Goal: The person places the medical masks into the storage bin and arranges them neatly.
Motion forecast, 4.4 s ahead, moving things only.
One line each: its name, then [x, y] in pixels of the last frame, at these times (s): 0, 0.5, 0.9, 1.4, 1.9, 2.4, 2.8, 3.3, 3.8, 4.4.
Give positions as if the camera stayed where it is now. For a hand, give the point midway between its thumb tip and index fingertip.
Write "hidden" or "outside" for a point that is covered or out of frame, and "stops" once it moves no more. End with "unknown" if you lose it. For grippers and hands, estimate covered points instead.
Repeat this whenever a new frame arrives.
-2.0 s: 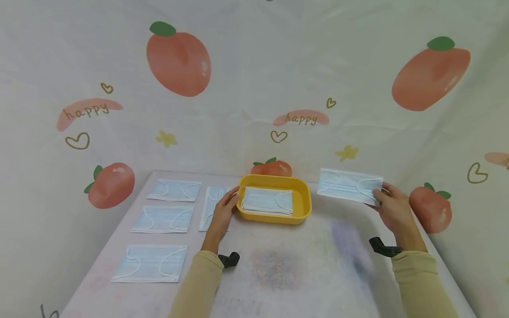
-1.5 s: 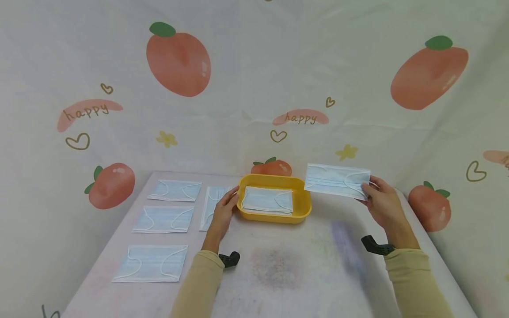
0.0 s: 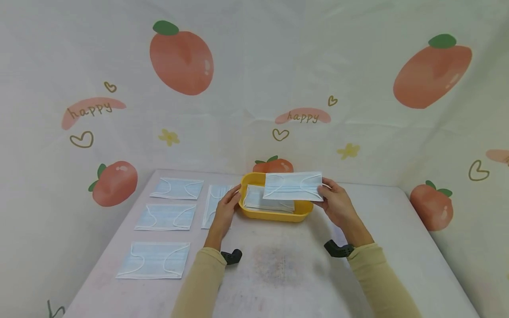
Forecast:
light blue medical mask: [293, 186] [281, 190] [272, 191] [268, 193] [268, 194] [266, 197] stops
right hand: [317, 182] [304, 185] [294, 187] [286, 187] [284, 186] [279, 188] [276, 193] [289, 196] [301, 200] [302, 202]

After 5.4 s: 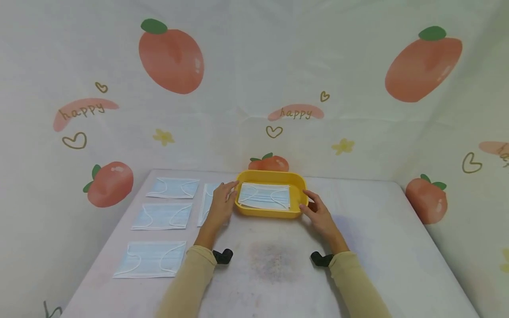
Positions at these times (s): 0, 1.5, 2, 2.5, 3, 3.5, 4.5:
light blue medical mask: [208, 203] [208, 203] [208, 203] [215, 204] [215, 202] [209, 196] [222, 174]
left hand: [234, 187] [207, 205] [207, 207] [204, 209] [202, 208] [191, 203] [200, 180]

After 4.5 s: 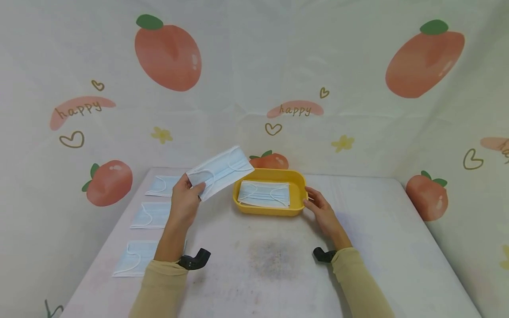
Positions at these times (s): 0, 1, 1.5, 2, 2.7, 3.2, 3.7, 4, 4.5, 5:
light blue medical mask: [220, 172] [256, 180] [263, 184] [268, 187] [266, 191] [265, 193] stops
left hand: [198, 178] [231, 175] [241, 176] [246, 178] [243, 181] [239, 177] [236, 173] [230, 171] [216, 173] [198, 173]

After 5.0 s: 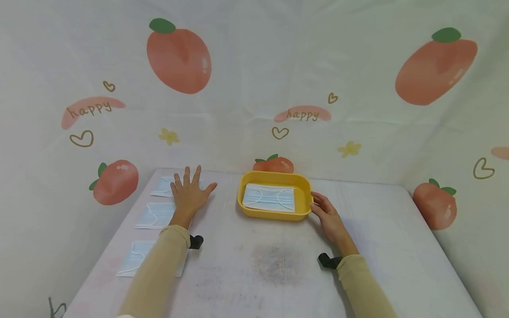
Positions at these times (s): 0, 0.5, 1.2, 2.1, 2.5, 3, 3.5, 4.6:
light blue medical mask: [167, 185] [167, 185] [167, 185] [185, 185] [184, 185] [182, 183] [182, 183] [196, 176]
left hand: [203, 175] [182, 179] [163, 185] [158, 184] [160, 187] [158, 187] [161, 186] [176, 175]

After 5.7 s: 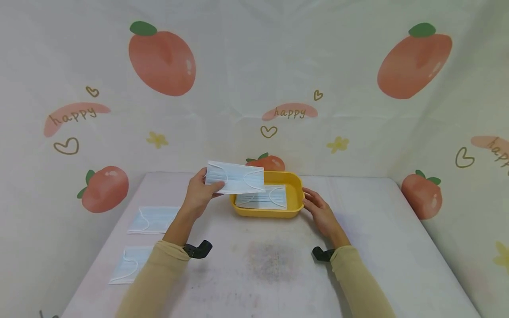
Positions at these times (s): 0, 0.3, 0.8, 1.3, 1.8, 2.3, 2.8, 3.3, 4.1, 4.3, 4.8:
light blue medical mask: [235, 178] [246, 183] [258, 183] [264, 187] [264, 192] [263, 195] stops
left hand: [217, 176] [228, 179] [242, 179] [248, 182] [246, 183] [241, 181] [237, 177] [237, 183] [211, 186] unknown

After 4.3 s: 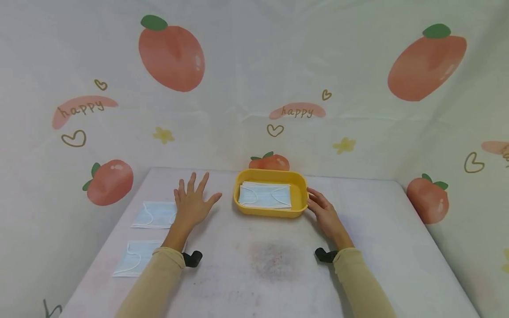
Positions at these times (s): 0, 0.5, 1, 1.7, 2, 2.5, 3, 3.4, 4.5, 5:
light blue medical mask: [158, 215] [158, 215] [158, 215] [158, 215] [158, 215] [165, 214] [164, 215] [168, 215] [175, 194] [193, 185]

